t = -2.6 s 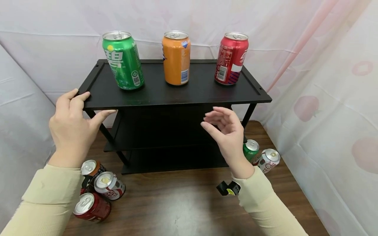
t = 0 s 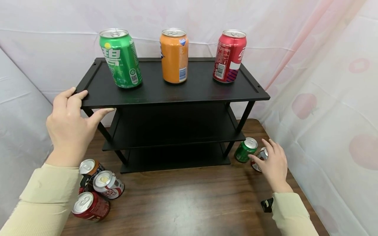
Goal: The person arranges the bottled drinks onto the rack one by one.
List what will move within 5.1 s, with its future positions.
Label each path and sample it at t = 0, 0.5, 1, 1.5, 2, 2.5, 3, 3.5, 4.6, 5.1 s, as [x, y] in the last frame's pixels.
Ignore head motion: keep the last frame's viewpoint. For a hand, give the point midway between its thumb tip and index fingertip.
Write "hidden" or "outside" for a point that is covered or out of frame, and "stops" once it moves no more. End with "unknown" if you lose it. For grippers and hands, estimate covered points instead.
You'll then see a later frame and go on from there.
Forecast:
white Coca-Cola can: [261, 159] [261, 159] [260, 159] [261, 159] [261, 159] [263, 159] [267, 159] [271, 157] [256, 137] [248, 132]
right hand: [257, 149] [260, 151] [263, 152] [263, 153] [263, 153] [264, 152] [270, 151] [275, 150] [260, 129] [251, 123]

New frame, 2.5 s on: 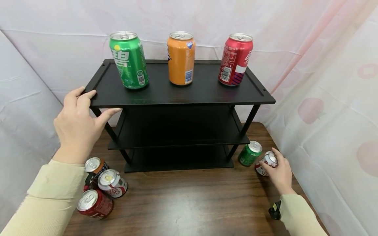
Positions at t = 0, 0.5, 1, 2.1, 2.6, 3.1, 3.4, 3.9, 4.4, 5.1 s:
white Coca-Cola can: [267, 163] [271, 163] [275, 161] [261, 141] [253, 135] [247, 129] [244, 127] [237, 122] [231, 120] [230, 120]
right hand: [268, 156] [275, 155] [279, 154] [264, 133] [255, 126] [248, 121] [244, 119] [237, 116] [230, 115] [229, 113]

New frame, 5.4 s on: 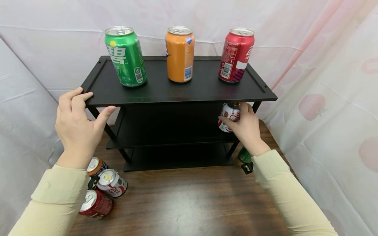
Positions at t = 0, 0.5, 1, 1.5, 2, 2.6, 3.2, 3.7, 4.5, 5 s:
green Sprite can: [245, 155] [245, 155] [245, 155] [245, 155] [245, 155] [245, 155] [245, 155] [245, 155] [245, 155] [253, 152]
right hand: [229, 107] [230, 109] [234, 112] [241, 118] [247, 128] [250, 136] [251, 138] [250, 141] [249, 142] [253, 142]

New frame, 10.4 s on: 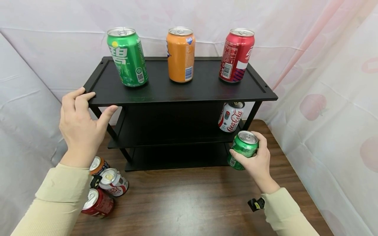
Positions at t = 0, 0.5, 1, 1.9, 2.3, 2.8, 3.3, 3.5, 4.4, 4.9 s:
green Sprite can: [243, 150] [235, 145] [224, 139] [206, 125] [199, 121] [194, 119] [192, 118] stops
right hand: [242, 141] [234, 136] [221, 131] [203, 118] [196, 113] [191, 112] stops

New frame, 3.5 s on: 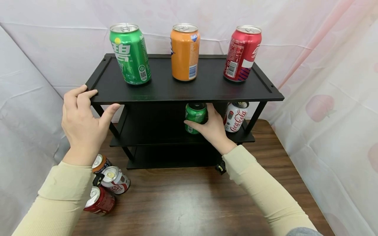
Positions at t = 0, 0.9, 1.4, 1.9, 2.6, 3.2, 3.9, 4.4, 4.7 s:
right hand: [193, 110] [193, 111] [191, 111] [189, 111] [198, 117] [222, 115] [259, 93] [265, 88] [266, 90]

